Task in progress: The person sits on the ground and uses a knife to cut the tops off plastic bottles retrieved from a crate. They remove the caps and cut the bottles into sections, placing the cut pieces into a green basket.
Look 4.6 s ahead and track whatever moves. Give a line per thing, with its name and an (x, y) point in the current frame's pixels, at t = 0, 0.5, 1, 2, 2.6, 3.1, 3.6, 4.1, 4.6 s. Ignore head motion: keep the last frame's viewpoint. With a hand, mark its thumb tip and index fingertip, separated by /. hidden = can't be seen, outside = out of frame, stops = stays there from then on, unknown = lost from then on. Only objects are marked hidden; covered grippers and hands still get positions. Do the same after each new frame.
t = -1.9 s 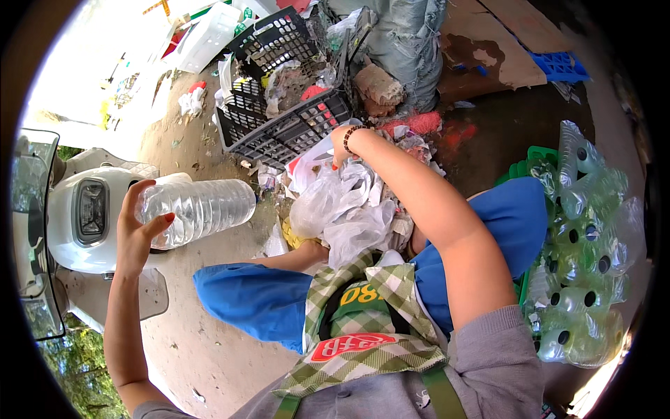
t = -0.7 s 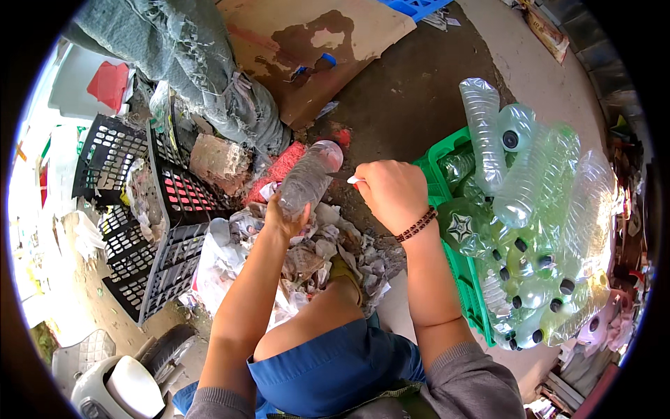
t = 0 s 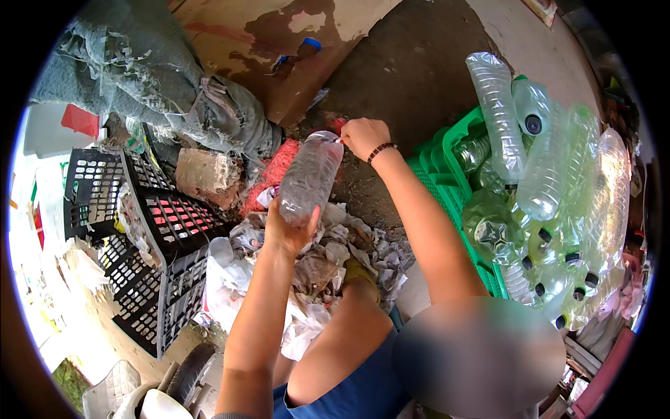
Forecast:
large clear plastic bottle with blue cap: (311, 176) (320, 174) (345, 156) (365, 146) (387, 115) (387, 118) (376, 142) (372, 147) (378, 150)
white-handled knife: (339, 139) (366, 150) (375, 153) (392, 161) hidden hidden hidden (401, 153) (417, 142)
left hand: (276, 197)/(295, 195) (293, 190)/(316, 198) (335, 158)/(352, 169) (337, 140)/(367, 158) (327, 186)/(345, 191) (330, 190)/(339, 191) (335, 164)/(343, 165) (344, 170)/(349, 169) (344, 181)/(351, 182)
right hand: (348, 137)/(350, 138) (373, 160)/(384, 162) (351, 161)/(338, 160) (362, 175)/(395, 154) (385, 134)/(390, 137) (386, 130)/(389, 139) (380, 152)/(378, 164) (382, 148)/(385, 161) (391, 141)/(397, 148)

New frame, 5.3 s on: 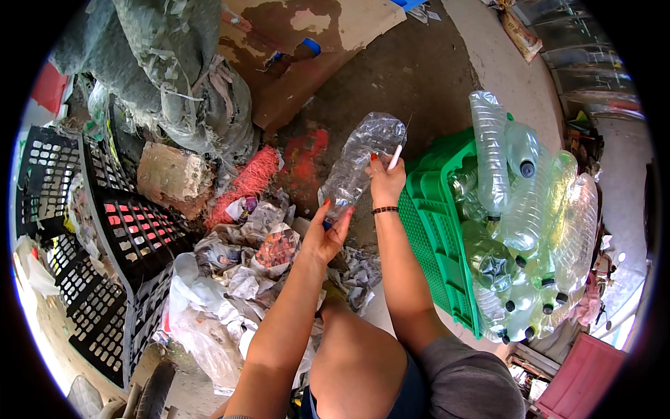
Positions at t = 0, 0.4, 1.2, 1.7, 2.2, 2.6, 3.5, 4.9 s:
large clear plastic bottle with blue cap: (361, 164) (364, 162) (362, 163) (370, 165) (369, 161) (366, 157) (367, 150) (363, 164)
white-handled knife: (399, 150) (404, 150) (392, 149) (401, 150) (398, 148) (400, 139) (400, 158) (401, 166)
left hand: (328, 202)/(332, 201) (332, 202)/(337, 202) (344, 208)/(323, 185) (323, 188)/(336, 196) (328, 192)/(337, 188) (320, 188)/(333, 186) (320, 182)/(345, 183) (325, 195)/(328, 200)
right hand: (374, 155)/(383, 158) (379, 156)/(384, 155) (371, 155)/(375, 166) (382, 162)/(382, 160) (375, 156)/(386, 161) (380, 151)/(381, 151) (384, 162)/(385, 159) (384, 169)/(382, 167)

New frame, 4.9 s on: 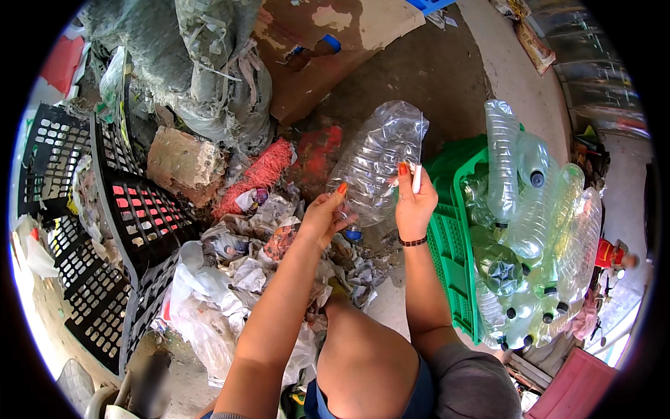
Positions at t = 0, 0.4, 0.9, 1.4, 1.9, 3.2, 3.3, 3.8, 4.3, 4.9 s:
large clear plastic bottle with blue cap: (379, 163) (401, 134) (419, 130) (633, 293) (566, 258) hidden hidden hidden hidden hidden
white-handled knife: (418, 168) (434, 159) (505, 166) hidden (594, 263) (108, 278) (115, 268) (125, 260) (115, 275) (106, 291)
white plastic bag: hidden hidden hidden hidden hidden (60, 284) (60, 284) (70, 239) (78, 259) (93, 356)
left hand: (339, 191)/(341, 196) (313, 215)/(315, 207) (225, 315)/(222, 300) (172, 345)/(174, 339) (167, 334)/(173, 324) (88, 325)/(84, 323) (83, 310)/(80, 307) (83, 264)/(62, 256) (89, 273)/(81, 273) (99, 355)/(84, 348)
right hand: (401, 169)/(398, 168) (414, 150)/(417, 144) (478, 177)/(470, 157) unknown

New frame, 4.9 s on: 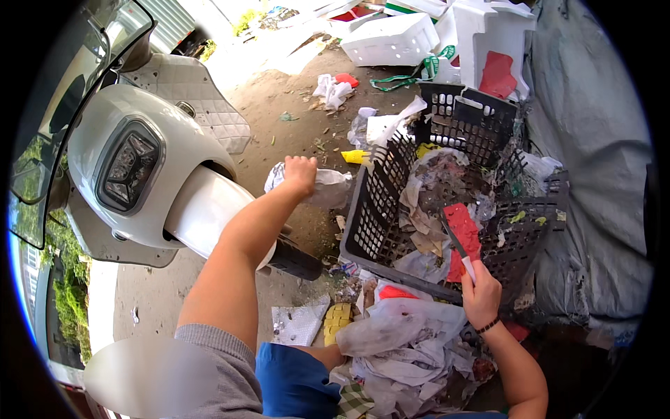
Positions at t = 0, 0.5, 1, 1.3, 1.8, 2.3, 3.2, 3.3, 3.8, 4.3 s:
white-handled knife: (464, 257) (530, 259) (487, 346) (456, 346) (442, 350) (434, 353) (418, 358) (422, 357) (424, 367) (403, 416)
white plastic bag: (312, 183) (281, 214) (432, 348) (427, 343) (426, 358) (425, 365) (404, 363) (408, 362) (410, 368) (401, 368)
left hand: (308, 189)/(309, 166) (228, 280)/(195, 215) (408, 368)/(404, 345) (416, 371)/(423, 343) (424, 364)/(423, 356) (402, 382)/(394, 377) (406, 347)/(408, 351) (407, 344)/(410, 347) (405, 356)/(404, 349) (390, 347)/(389, 342)
right hand: (468, 274)/(473, 274) (510, 279)/(505, 259) (470, 346)/(477, 347) (442, 352)/(451, 334) (432, 359)/(445, 346) (472, 343)/(482, 343) (409, 365)/(420, 362) (411, 366)/(426, 365) (425, 370)/(436, 369) (403, 416)/outside

